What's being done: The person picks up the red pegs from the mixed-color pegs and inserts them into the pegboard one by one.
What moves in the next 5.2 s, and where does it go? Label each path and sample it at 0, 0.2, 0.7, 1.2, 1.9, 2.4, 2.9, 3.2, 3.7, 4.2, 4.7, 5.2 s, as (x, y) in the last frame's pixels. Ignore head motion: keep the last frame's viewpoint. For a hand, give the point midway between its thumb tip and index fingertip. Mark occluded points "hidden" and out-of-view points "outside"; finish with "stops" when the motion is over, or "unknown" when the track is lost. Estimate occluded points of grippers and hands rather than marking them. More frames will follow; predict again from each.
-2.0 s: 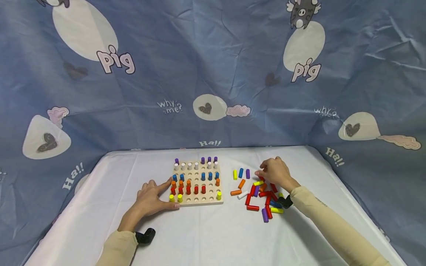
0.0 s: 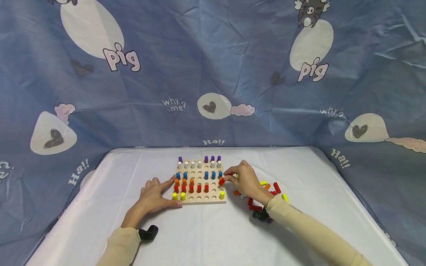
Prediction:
red peg: (222, 182) (218, 184) (215, 189) stops
red peg: (277, 188) (277, 188) (277, 188) (277, 188) (277, 188) (277, 188) (277, 188) (277, 188) (278, 187) (277, 184) (268, 181) (256, 179)
right hand: (220, 177) (215, 180) (211, 186) (209, 187) (208, 187) (227, 178) (260, 176) (268, 181) (269, 187) (270, 184) (263, 175) (252, 174)

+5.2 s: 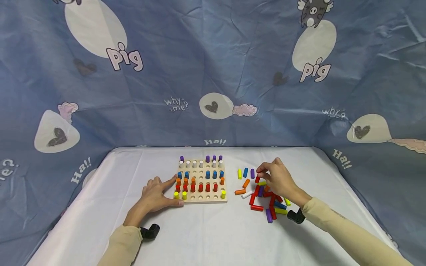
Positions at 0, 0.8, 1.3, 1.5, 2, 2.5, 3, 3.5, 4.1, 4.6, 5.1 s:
red peg: (258, 179) (237, 184) (227, 185) (225, 186) stops
right hand: (253, 174) (235, 181) (224, 181) (222, 181) (221, 182) (220, 182) (219, 184) (218, 185) (217, 187) (230, 183) (246, 188)

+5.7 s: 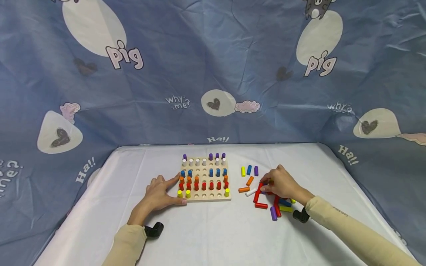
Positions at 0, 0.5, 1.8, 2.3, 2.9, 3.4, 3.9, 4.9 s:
red peg: (260, 187) (260, 186) (248, 177) (231, 165) (213, 165) (199, 163) (192, 166) (187, 167)
right hand: (256, 187) (254, 187) (245, 172) (228, 163) (210, 161) (197, 159) (189, 162) (182, 164)

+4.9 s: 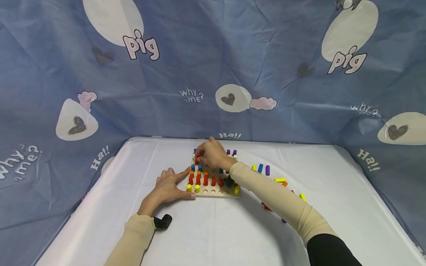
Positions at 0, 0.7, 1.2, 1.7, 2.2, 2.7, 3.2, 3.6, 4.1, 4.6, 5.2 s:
red peg: (265, 199) (265, 199) (265, 199) (265, 199) (265, 199) (266, 198) (264, 197) (263, 196) (263, 196) (261, 197) (250, 178)
right hand: (192, 158) (189, 158) (189, 160) (210, 167) (239, 182) (261, 197) (261, 200) (259, 198) (259, 198) (257, 196) (245, 176)

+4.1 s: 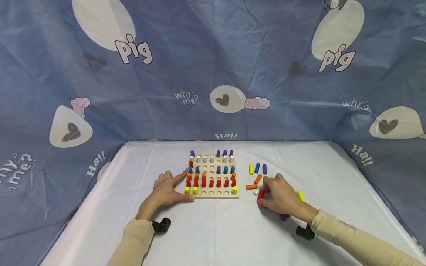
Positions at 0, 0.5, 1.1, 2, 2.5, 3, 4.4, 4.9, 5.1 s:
red peg: (261, 195) (259, 196) (247, 178) (210, 163) (202, 163) (200, 163) stops
right hand: (257, 197) (255, 195) (243, 176) (208, 160) (199, 160) (196, 162) (196, 160) (229, 164) (239, 172)

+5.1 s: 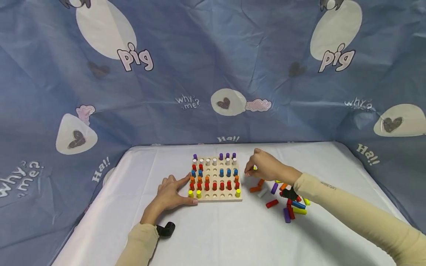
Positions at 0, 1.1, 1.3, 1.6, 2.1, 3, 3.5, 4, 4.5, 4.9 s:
red peg: (272, 204) (267, 203) (266, 202) (265, 197) (261, 184) (248, 164) (234, 160) (217, 162) (211, 166) (209, 167)
right hand: (242, 174) (260, 210) (259, 210) (259, 201) (259, 188) (243, 160) (230, 156) (214, 158) (208, 162) (205, 164)

